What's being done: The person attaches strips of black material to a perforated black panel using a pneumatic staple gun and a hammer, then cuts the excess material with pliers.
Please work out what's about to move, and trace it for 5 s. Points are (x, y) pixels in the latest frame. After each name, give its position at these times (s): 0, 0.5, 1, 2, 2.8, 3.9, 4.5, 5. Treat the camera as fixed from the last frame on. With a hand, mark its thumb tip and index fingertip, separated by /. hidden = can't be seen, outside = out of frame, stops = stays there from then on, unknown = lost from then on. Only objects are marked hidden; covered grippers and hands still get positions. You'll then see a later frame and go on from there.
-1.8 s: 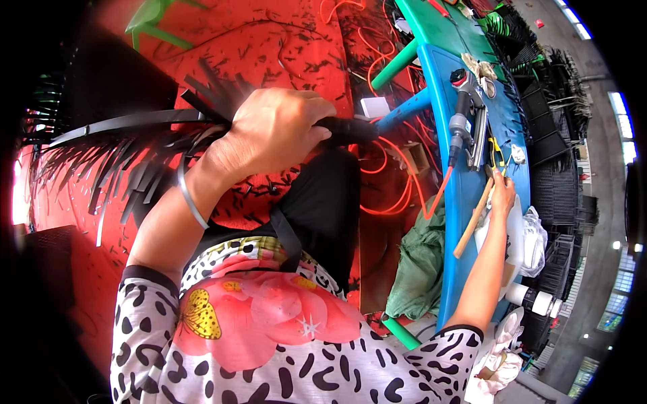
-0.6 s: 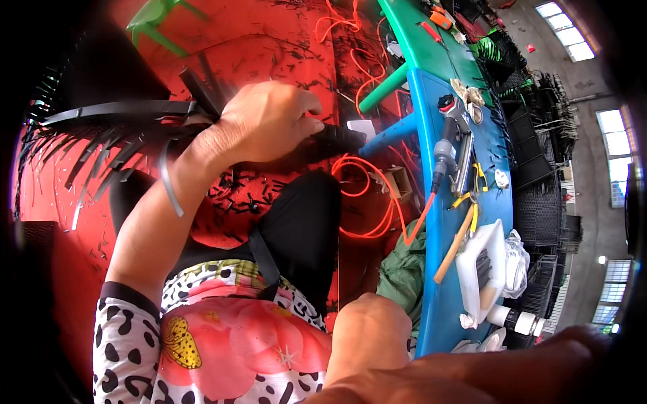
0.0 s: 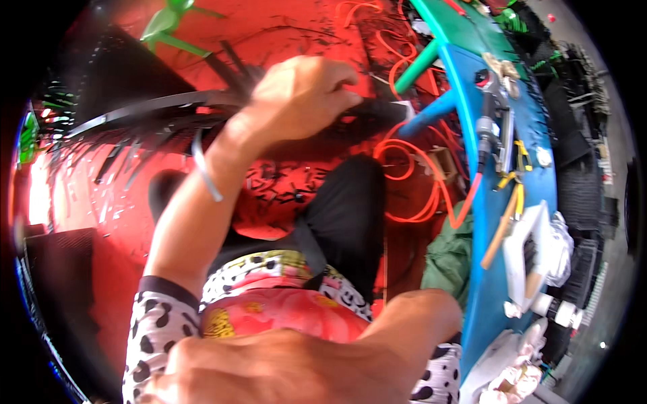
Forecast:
black woven panel with loose strips: (187, 109) (184, 116) (222, 104) (258, 101) (263, 107) (232, 85) (252, 107) (188, 103)
left hand: (349, 96)/(347, 79) (342, 100)/(340, 80) (326, 78)/(340, 56) (337, 67)/(353, 28) (337, 62)/(359, 30) (380, 68)/(356, 50) (327, 69)/(328, 42) (351, 91)/(342, 70)
right hand: outside/(183, 398) (405, 126)/(424, 103) (335, 99)/(380, 73) (365, 76)/(368, 71) (364, 81)/(363, 72) (353, 88)/(351, 78) (374, 81)/(365, 68) (371, 88)/(363, 80)

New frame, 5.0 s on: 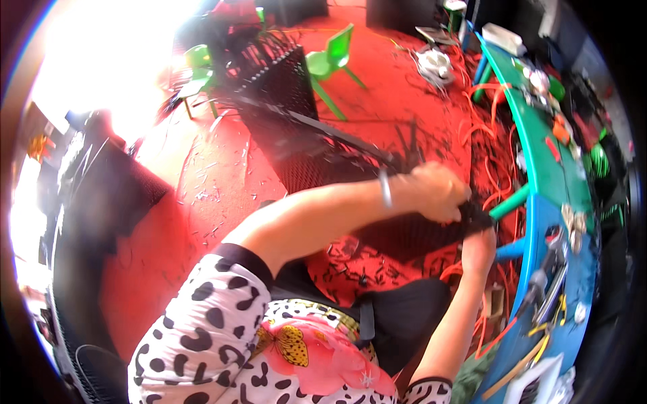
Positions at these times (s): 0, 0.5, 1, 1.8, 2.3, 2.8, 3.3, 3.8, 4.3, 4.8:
black woven panel with loose strips: (329, 162) (311, 157) (308, 164) (332, 165) (346, 169) (330, 163) (307, 156) stops
left hand: (454, 217)/(453, 196) (457, 219)/(462, 204) (465, 219)/(466, 203) (364, 249)/(368, 241) (312, 180)/(308, 174) (243, 113)/(232, 100) (254, 104)/(246, 98) (255, 108)/(246, 100) stops
right hand: (468, 216)/(464, 206) (513, 224)/(509, 213) (486, 193)/(486, 191) (499, 191)/(495, 197) (498, 188)/(497, 197) (498, 192)/(495, 199) (492, 188)/(490, 198) (492, 191)/(487, 196) (490, 194)/(485, 189) (487, 190)/(483, 192)

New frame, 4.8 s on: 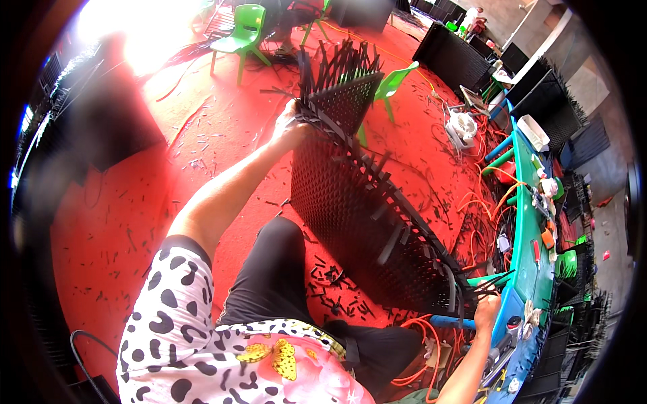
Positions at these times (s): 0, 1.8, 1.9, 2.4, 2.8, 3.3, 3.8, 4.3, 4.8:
black woven panel with loose strips: (352, 202) (345, 218) (342, 225) (371, 244) (371, 249) (367, 241) (370, 242) (359, 251) (347, 252)
left hand: (313, 120)/(306, 102) (263, 108)/(260, 97) (254, 103)/(250, 94) (273, 207)/(275, 204) (405, 354)/(411, 351) (446, 282)/(448, 277) (443, 299)/(449, 288) (438, 322)/(438, 306) (433, 330)/(434, 316)
right hand: (483, 286)/(479, 284) (474, 297)/(473, 288) (469, 288)/(469, 280) (474, 268)/(475, 258) (467, 289)/(470, 280) (488, 291)/(479, 289) (489, 303)/(481, 301) (492, 319)/(483, 322) (465, 323)/(463, 311)

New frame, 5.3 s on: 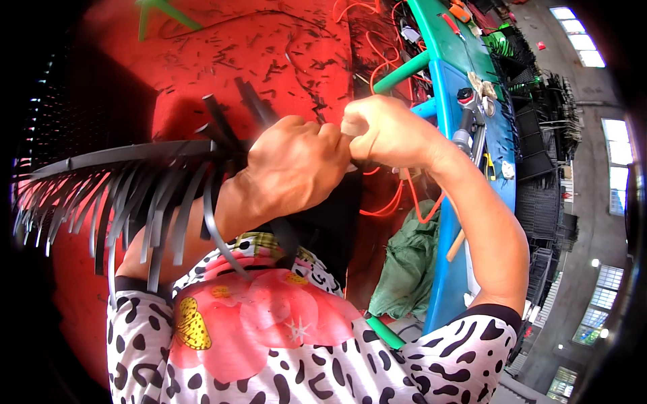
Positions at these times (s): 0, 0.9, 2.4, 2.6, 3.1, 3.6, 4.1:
black woven panel with loose strips: (147, 157) (144, 176) (149, 159) (151, 156) (162, 147) (122, 152) (125, 145)
left hand: (340, 166)/(328, 151) (340, 175)/(328, 163) (338, 154)/(325, 141) (337, 154)/(326, 142) (319, 140)/(347, 124) (334, 150)/(353, 126) (340, 144)/(348, 124)
right hand: (344, 147)/(353, 134) (358, 177)/(361, 164) (339, 87)/(357, 99) (328, 99)/(350, 108) (323, 109)/(338, 115) (347, 107)/(338, 75) (354, 116)/(337, 103)

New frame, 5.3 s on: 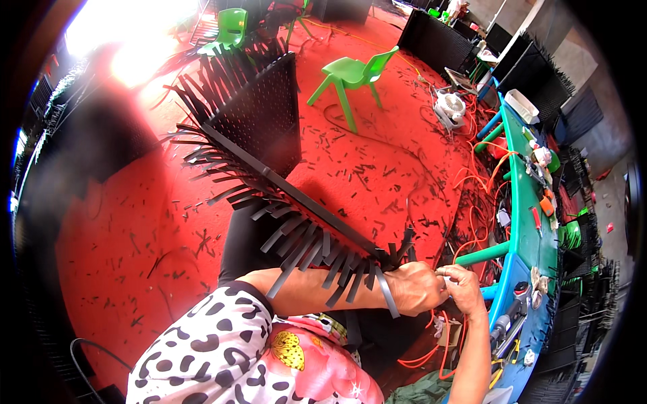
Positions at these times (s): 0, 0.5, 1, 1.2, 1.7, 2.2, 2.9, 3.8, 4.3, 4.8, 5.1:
black woven panel with loose strips: (283, 192) (284, 191) (284, 191) (284, 191) (283, 190) (281, 186) (283, 193) (281, 190) (287, 184) (325, 188) (333, 190)
left hand: (431, 299)/(446, 289) (431, 298)/(444, 288) (433, 299)/(440, 289) (433, 300)/(439, 289) (433, 299)/(439, 290) (436, 300)/(437, 294) (442, 303)/(440, 296) (437, 302)/(436, 293) (434, 291)/(436, 287) (439, 266)/(453, 262) (441, 269)/(454, 264)
right hand: (443, 280)/(438, 271) (444, 279)/(438, 271) (444, 279)/(439, 271) (443, 280)/(439, 272) (443, 280)/(438, 274) (449, 284)/(443, 276) (449, 287)/(446, 278) (447, 283)/(446, 276) (468, 274)/(469, 264) (453, 280)/(476, 263) (449, 274)/(474, 264)

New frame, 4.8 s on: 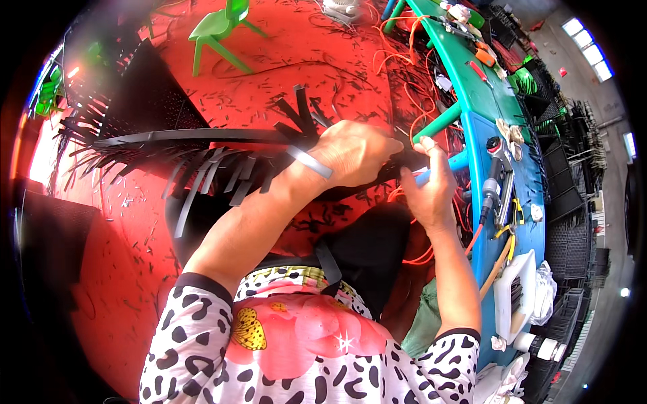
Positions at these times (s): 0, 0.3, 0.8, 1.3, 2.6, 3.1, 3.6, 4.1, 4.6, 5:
black woven panel with loose strips: (212, 146) (220, 143) (190, 150) (194, 150) (197, 150) (196, 150) (199, 152) (219, 147) (218, 150) (214, 152)
left hand: (381, 158)/(395, 146) (385, 160)/(399, 148) (393, 172)/(404, 156) (388, 163)/(396, 153) (387, 168)/(395, 159) (386, 164)/(394, 155) (388, 167)/(393, 162) (375, 170)/(396, 152) stops
right hand: (406, 166)/(423, 136) (400, 162)/(422, 138) (400, 163)/(422, 140) (427, 147)/(419, 134) (408, 151)/(395, 148) (402, 139)/(394, 137) (403, 148)/(397, 144) (393, 144)/(383, 137) (387, 152)/(379, 149) (390, 157)/(382, 160)

